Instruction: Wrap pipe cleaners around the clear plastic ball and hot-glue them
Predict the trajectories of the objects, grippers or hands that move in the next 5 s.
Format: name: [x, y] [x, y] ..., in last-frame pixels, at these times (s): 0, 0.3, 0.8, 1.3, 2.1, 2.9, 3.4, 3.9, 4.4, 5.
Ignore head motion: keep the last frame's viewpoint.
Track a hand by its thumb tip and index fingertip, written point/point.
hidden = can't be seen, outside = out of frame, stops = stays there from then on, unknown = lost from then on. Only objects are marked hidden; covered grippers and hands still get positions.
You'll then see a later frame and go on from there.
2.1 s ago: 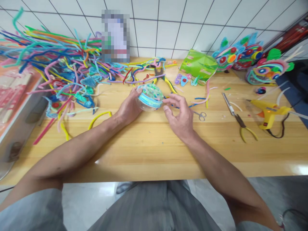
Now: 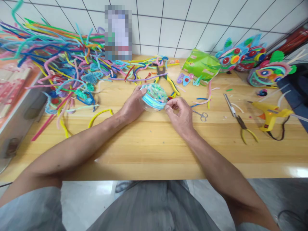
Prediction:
clear plastic ball wrapped with blue pipe cleaners: [154, 97] [155, 97] [155, 98] [155, 98] [155, 99] [155, 100] [156, 103] [158, 105] [160, 109] [158, 109]
left hand: [148, 87]/[150, 86] [149, 88]/[151, 87] [149, 89]/[151, 87] [149, 88]/[153, 87] [151, 91]/[151, 87] [155, 99]/[152, 87] [158, 106]/[155, 89] [163, 119]/[162, 97] [163, 120]/[165, 101] [160, 110]/[158, 94]
right hand: [166, 106]/[167, 107] [167, 105]/[167, 108] [167, 105]/[164, 106] [166, 106]/[164, 105] [162, 107]/[169, 101] [181, 93]/[183, 102] [175, 97]/[177, 99] [162, 110]/[161, 100] [161, 112]/[162, 105] [159, 116]/[159, 109]

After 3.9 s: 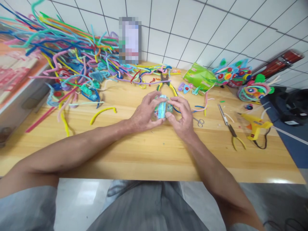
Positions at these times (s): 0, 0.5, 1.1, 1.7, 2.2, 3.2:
left hand: [165, 121]/[167, 100] [165, 122]/[170, 104] [164, 112]/[163, 97] [164, 119]/[167, 103] [162, 119]/[169, 103] [166, 119]/[168, 101]
right hand: [166, 113]/[166, 103] [165, 115]/[167, 108] [163, 118]/[164, 111] [166, 113]/[168, 111] [166, 113]/[170, 103] [166, 112]/[169, 103]

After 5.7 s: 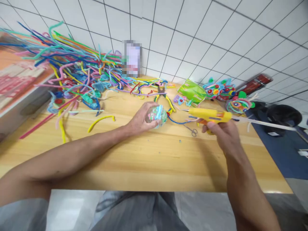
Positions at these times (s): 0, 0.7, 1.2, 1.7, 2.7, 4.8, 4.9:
yellow hot glue gun: [211, 117] [183, 119] [182, 119] [183, 118] [183, 118] hidden [184, 121]
right hand: [206, 120]/[204, 122] [184, 124]/[184, 127] [183, 124]/[183, 129] [184, 124]/[183, 127] [184, 124]/[182, 126] unknown

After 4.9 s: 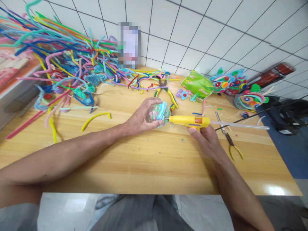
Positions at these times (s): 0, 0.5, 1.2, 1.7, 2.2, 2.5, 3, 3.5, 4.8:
clear plastic ball wrapped with blue pipe cleaners: [159, 114] [159, 114] [159, 113] [157, 112] [155, 110] [156, 108] [156, 108] [157, 111] [157, 115]
yellow hot glue gun: [190, 121] [191, 122] [190, 121] [252, 108] [252, 133] [254, 137] stops
left hand: [162, 123]/[163, 103] [162, 123]/[163, 103] [162, 123]/[163, 103] [160, 121]/[159, 101] [159, 114]/[155, 98] [155, 103]/[154, 97] [153, 94]/[157, 100] [157, 99]/[152, 102] [160, 114]/[157, 104]
right hand: [188, 127]/[189, 132] [188, 127]/[190, 134] [188, 128]/[188, 130] [241, 112]/[240, 113] [247, 135]/[252, 141] [234, 139]/[237, 142] [169, 118]/[170, 119] [162, 123]/[168, 121] [161, 128]/[157, 120]

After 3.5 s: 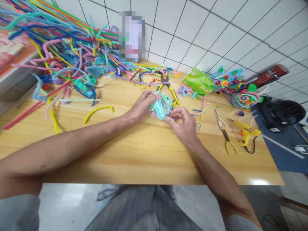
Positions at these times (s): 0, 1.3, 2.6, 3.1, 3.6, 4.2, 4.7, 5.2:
left hand: [161, 93]/[155, 97] [164, 108]/[161, 98] [158, 88]/[161, 100] [159, 89]/[156, 100] [163, 105]/[160, 97] [164, 118]/[167, 101] [164, 118]/[165, 101] [161, 116]/[164, 101]
right hand: [165, 117]/[171, 116] [163, 123]/[161, 114] [169, 120]/[171, 105] [166, 119]/[169, 104] [159, 122]/[167, 101] [162, 122]/[167, 103] [161, 122]/[166, 102] [197, 123]/[196, 122]

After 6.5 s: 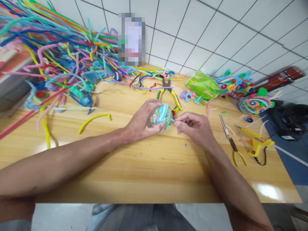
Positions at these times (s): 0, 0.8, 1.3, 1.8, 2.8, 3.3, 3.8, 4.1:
small metal scissors: [180, 121] [178, 124] [176, 123] [177, 124] [177, 125] [216, 109] [200, 113] [203, 109]
right hand: [173, 122]/[175, 126] [171, 124]/[173, 129] [171, 124]/[172, 126] [171, 124]/[172, 126] [170, 126]/[172, 127] [209, 109]/[212, 113] [195, 115]/[196, 117] [199, 110]/[199, 109]

